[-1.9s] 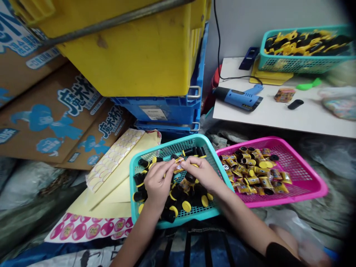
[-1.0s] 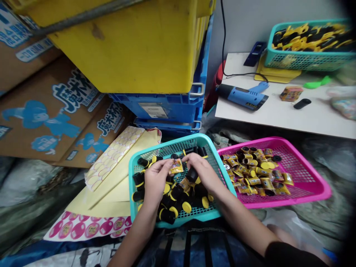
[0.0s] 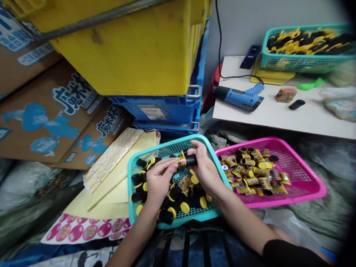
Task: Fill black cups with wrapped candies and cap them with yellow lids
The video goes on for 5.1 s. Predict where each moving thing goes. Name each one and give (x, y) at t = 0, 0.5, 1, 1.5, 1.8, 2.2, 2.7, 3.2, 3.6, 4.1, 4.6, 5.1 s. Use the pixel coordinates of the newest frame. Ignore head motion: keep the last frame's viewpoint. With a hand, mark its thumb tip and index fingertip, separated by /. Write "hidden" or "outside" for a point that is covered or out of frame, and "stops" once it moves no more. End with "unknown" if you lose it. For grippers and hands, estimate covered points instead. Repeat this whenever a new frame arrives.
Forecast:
black cup with yellow lid: (190, 160) (187, 162) (185, 164) (178, 168) (177, 172) (182, 171) hidden hidden hidden hidden hidden hidden
orange printed wrapper sleeve: (180, 162) (175, 163) (174, 167) (173, 169) (175, 172) (179, 170) hidden hidden hidden hidden hidden hidden
black cup with yellow lid: hidden hidden hidden hidden hidden hidden hidden (186, 168) (191, 173) (190, 173) (186, 173) (182, 168)
left hand: (176, 164)/(177, 161) (180, 168)/(177, 160) (179, 173)/(179, 162) (186, 176)/(180, 164) (188, 179)/(181, 167) (173, 163)/(175, 154) (159, 168)/(161, 162) (187, 188)/(188, 178) (187, 183)/(191, 176) (168, 176)/(164, 158) (167, 171)/(163, 156) (172, 180)/(169, 157)
right hand: (200, 146)/(190, 144) (196, 151)/(189, 145) (194, 155)/(187, 146) (187, 161)/(173, 154) (187, 169)/(177, 162) (185, 180)/(184, 168) (202, 171)/(192, 170) (186, 173)/(184, 167) (192, 178)/(190, 167) (180, 172)/(180, 173) (177, 170)/(181, 176) (167, 171)/(176, 172)

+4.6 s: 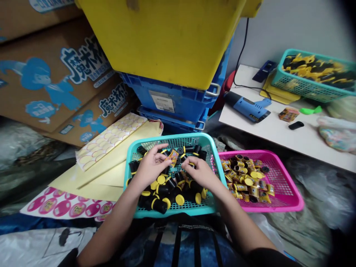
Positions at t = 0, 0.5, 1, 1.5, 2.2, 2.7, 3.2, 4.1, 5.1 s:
black cup with yellow lid: (190, 166) (190, 160) (190, 149) (185, 156) (181, 162) (215, 155) hidden hidden hidden
orange printed wrapper sleeve: (173, 157) (177, 163) (171, 157) (173, 158) (177, 162) (210, 155) hidden hidden hidden
orange printed wrapper sleeve: hidden hidden hidden hidden hidden hidden hidden (182, 164) (175, 154)
left hand: (173, 161)/(170, 146) (180, 170)/(178, 148) (169, 155)/(170, 154) (171, 153)/(174, 152) (185, 167)/(182, 157) (183, 163)/(182, 152) (172, 175)/(176, 175) (176, 162)/(170, 155) (178, 161)/(176, 143)
right hand: (182, 162)/(185, 168) (175, 161)/(182, 164) (195, 153)/(192, 143) (189, 158)/(187, 151) (188, 156)/(178, 155) (219, 163)/(217, 151) (172, 169)/(186, 176) (185, 170)/(183, 158) (175, 153)/(181, 157)

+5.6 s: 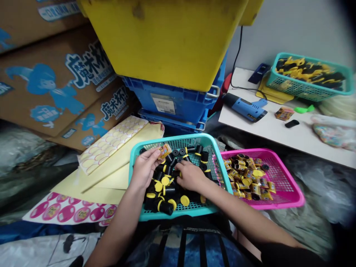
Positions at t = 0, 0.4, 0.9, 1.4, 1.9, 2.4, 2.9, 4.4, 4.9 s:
black cup with yellow lid: hidden (185, 153) (185, 156) (183, 155) (183, 163) (185, 167) (192, 167) hidden hidden
orange printed wrapper sleeve: (165, 151) (170, 156) (172, 157) (175, 157) (178, 163) (179, 167) (188, 167) hidden hidden
left hand: (161, 151)/(161, 149) (166, 155)/(167, 153) (167, 154)/(169, 151) (175, 156)/(174, 152) (185, 168)/(183, 158) (190, 174)/(187, 163) (195, 174)/(198, 165) (184, 172)/(185, 175) (191, 179)/(178, 184)
right hand: (179, 176)/(176, 171) (189, 156)/(188, 149) (188, 162)/(188, 151) (186, 161)/(185, 151) (192, 162)/(179, 157) (194, 167)/(185, 161) (196, 172)/(193, 158) (198, 182)/(195, 179) (191, 168)/(190, 167)

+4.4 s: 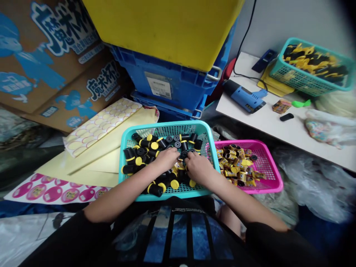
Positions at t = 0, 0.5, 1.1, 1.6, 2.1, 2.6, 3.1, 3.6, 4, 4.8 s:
black cup with yellow lid: hidden (193, 149) (186, 149) (188, 147) (187, 139) (187, 139) (181, 136) (171, 146) (175, 148) hidden
orange printed wrapper sleeve: hidden (178, 162) (170, 148) (173, 155) (171, 137) (165, 142) (163, 142) (165, 147) (169, 148) hidden
left hand: (176, 159)/(178, 162) (182, 164)/(169, 169) (174, 153)/(170, 141) (163, 153)/(162, 141) (169, 140)/(163, 131) (164, 141)/(160, 138) (159, 136)/(159, 137) (174, 151)/(171, 140) (180, 154)/(177, 143) (158, 160)/(165, 157)
right hand: (189, 168)/(187, 165) (183, 154)/(182, 153) (175, 146)/(177, 152) (178, 150)/(178, 154) (175, 138)/(177, 144) (189, 137)/(181, 130) (185, 138)/(187, 133) (180, 146)/(179, 139) (184, 144)/(174, 141) (226, 150)/(228, 145)

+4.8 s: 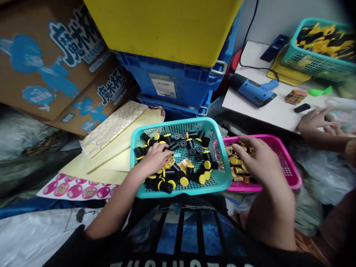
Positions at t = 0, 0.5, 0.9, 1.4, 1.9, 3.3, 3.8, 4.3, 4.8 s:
black cup with yellow lid: hidden hidden hidden hidden (190, 148) (177, 155) (253, 137) hidden hidden
orange printed wrapper sleeve: (169, 161) (165, 157) (161, 152) (171, 142) (167, 144) (171, 155) (249, 137) hidden hidden
orange printed wrapper sleeve: hidden hidden hidden hidden (160, 159) (160, 159) (160, 159) (160, 161) (162, 150)
left hand: (167, 158)/(173, 156) (171, 158)/(172, 162) (158, 145)/(156, 145) (171, 145)/(165, 132) (162, 143)/(162, 141) (179, 159)/(177, 149) (165, 147)/(169, 145) (158, 156)/(160, 160) (156, 152)/(153, 153)
right hand: (234, 146)/(237, 140) (210, 143)/(208, 141) (185, 148)/(180, 146) (180, 142)/(181, 152) (192, 154)/(185, 146) (183, 153)/(177, 150) (244, 138)/(247, 132) (221, 139)/(220, 137) (160, 155)/(162, 154)

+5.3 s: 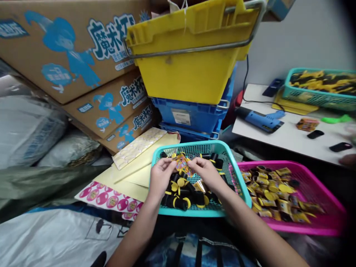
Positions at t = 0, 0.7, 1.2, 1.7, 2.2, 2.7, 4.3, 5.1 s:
black cup with yellow lid: hidden hidden hidden (190, 143) (189, 148) (186, 150) hidden hidden
orange printed wrapper sleeve: (182, 163) (176, 160) (172, 155) (178, 149) (181, 149) (182, 150) hidden hidden
orange printed wrapper sleeve: hidden (176, 183) (176, 183) (176, 183) (176, 183) (176, 183) (176, 183) (182, 168)
left hand: (177, 161)/(173, 162) (178, 160)/(174, 151) (174, 156)/(175, 151) (180, 149)/(179, 145) (181, 148)/(182, 146) (188, 152)/(187, 147) unknown
right hand: (186, 162)/(190, 170) (178, 157)/(185, 164) (203, 184)/(200, 180) (194, 142)/(194, 140) (193, 147)/(192, 145) (193, 147)/(186, 144) (222, 174)/(218, 172) (181, 166)/(180, 170)

